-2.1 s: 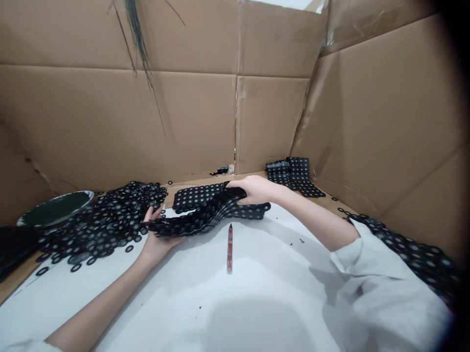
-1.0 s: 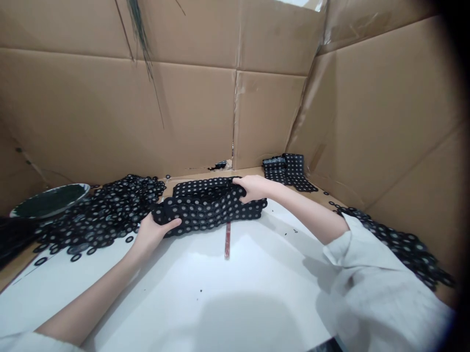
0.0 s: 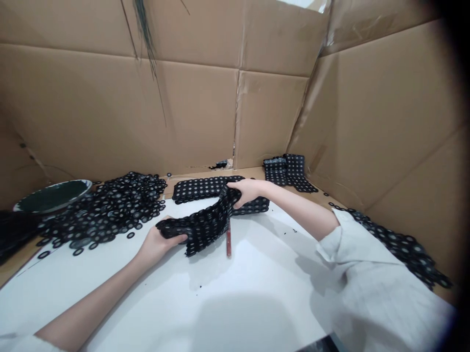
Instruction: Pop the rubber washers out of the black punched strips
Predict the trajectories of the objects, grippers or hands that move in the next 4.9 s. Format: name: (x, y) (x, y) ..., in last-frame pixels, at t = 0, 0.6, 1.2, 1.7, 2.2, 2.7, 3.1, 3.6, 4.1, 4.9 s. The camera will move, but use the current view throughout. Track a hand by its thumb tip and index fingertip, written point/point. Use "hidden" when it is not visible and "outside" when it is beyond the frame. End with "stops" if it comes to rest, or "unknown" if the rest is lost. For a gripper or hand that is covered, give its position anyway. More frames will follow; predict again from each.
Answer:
stack of black punched rubber strips: (204, 226) (213, 219) (208, 199) (211, 204) (213, 207) (210, 166) (216, 175) (214, 172) (214, 176) (215, 177)
left hand: (187, 232)/(179, 226) (212, 238)/(209, 207) (196, 202)/(193, 187) (189, 212)/(183, 187) (186, 210)/(176, 197) (185, 162)/(174, 155) (195, 177)/(186, 166) (204, 174)/(199, 167) unknown

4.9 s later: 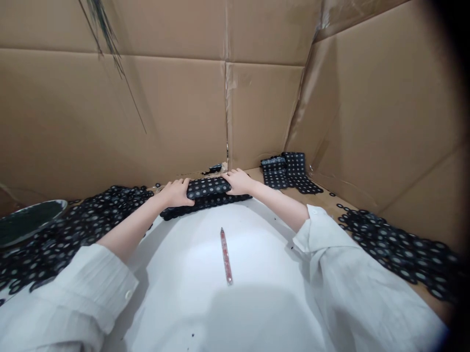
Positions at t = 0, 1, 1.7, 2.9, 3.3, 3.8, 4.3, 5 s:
bunch of black punched rubber sheets: (291, 172) (288, 170) (283, 167) (281, 164) (301, 130) (194, 136) (135, 144) (199, 196)
left hand: (195, 201)/(192, 180) (196, 230)/(198, 213) (194, 246)/(196, 236) (192, 247)/(194, 242) (192, 244)/(194, 238) (180, 217)/(173, 200) (123, 197)/(121, 186) unknown
right hand: (227, 191)/(221, 175) (294, 184)/(299, 180) (272, 185)/(272, 179) (296, 165)/(287, 156) (327, 101)/(321, 90) (225, 44)/(199, 13) (170, 73)/(156, 52) (230, 173)/(231, 170)

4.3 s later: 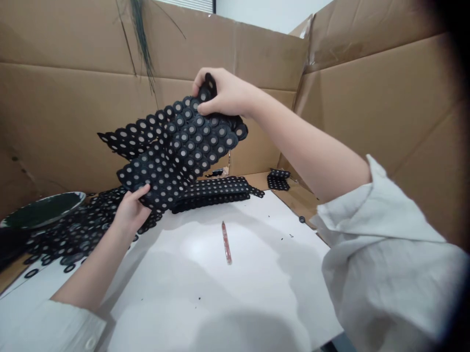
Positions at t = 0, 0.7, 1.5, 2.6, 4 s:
bunch of black punched rubber sheets: (175, 149) (203, 193) (206, 192) (210, 190) hidden
stack of black punched rubber strips: (211, 201) hidden hidden (210, 218) (220, 214)
right hand: (204, 109)/(196, 96) (230, 176)/(231, 173) (221, 192)/(223, 178) (236, 208)/(239, 202) unknown

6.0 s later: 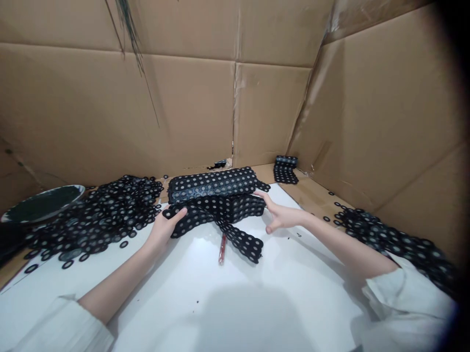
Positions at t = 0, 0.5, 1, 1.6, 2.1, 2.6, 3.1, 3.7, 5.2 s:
stack of black punched rubber strips: (217, 212) (215, 210) (211, 180) (214, 177) (215, 177) (215, 177) (211, 175) (213, 179) (213, 179)
black punched rubber strip: (286, 169) (286, 169) (286, 169) (286, 169) (285, 167) (286, 166) (287, 165) (296, 160) (284, 170)
left hand: (187, 211)/(184, 206) (190, 216)/(188, 210) (190, 174)/(180, 169) (198, 184)/(206, 173) (222, 179)/(223, 170) (221, 181)/(219, 169) (234, 166)/(227, 161) (232, 141)/(223, 137) (190, 171)/(187, 169)
right hand: (263, 235)/(254, 192) (257, 223)/(251, 206) (244, 167)/(246, 165) (244, 166)/(246, 164) (279, 180)/(288, 172) (276, 179)/(282, 176) (275, 181)/(278, 177) (302, 128)/(298, 126) (280, 167)/(290, 163)

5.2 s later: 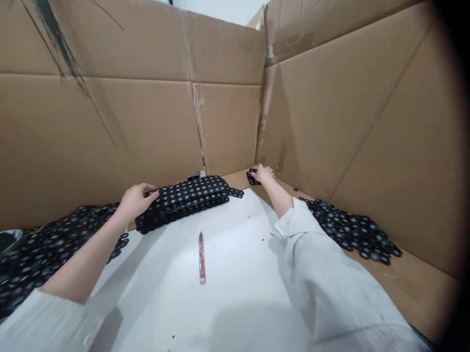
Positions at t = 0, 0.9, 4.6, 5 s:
black punched rubber strip: (253, 177) (254, 166) hidden hidden
small black punched rubber piece: (236, 193) (236, 193) (228, 199) (146, 298)
left hand: (158, 193)/(155, 190) (157, 197)/(154, 197) (193, 319)/(204, 284) (129, 314)/(144, 306)
right hand: (249, 174)/(258, 169) (257, 158)/(257, 157) (223, 197)/(223, 198) (152, 326)/(154, 307)

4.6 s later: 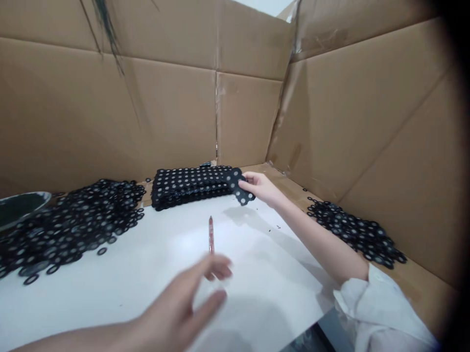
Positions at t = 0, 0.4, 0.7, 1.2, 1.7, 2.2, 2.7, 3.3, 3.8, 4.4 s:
red pen-shaped tool: (211, 242) (211, 242) (211, 242) (203, 248) (210, 245) (176, 233) (187, 242) (185, 249) (174, 275) (169, 274)
small black punched rubber piece: (241, 187) (160, 263) (155, 258) (150, 257) (164, 266) (164, 264) (164, 265) (156, 276) (147, 278) (150, 282)
left hand: (211, 276)/(220, 252) (153, 267)/(164, 265) (145, 264)/(148, 254) (138, 268)/(138, 257) (144, 276)/(154, 262) (141, 276)/(153, 262) (140, 276)/(151, 262) (151, 272)/(156, 267) (149, 272)/(156, 273) (151, 274)/(156, 271)
right hand: (238, 183)/(237, 184) (171, 282)/(171, 268) (211, 246)/(204, 244) (213, 244)/(210, 245) (205, 249)/(202, 247) (179, 216)/(171, 240) (180, 239)/(182, 245) (177, 244)/(181, 254) (165, 266)/(167, 271) (161, 269)/(161, 267)

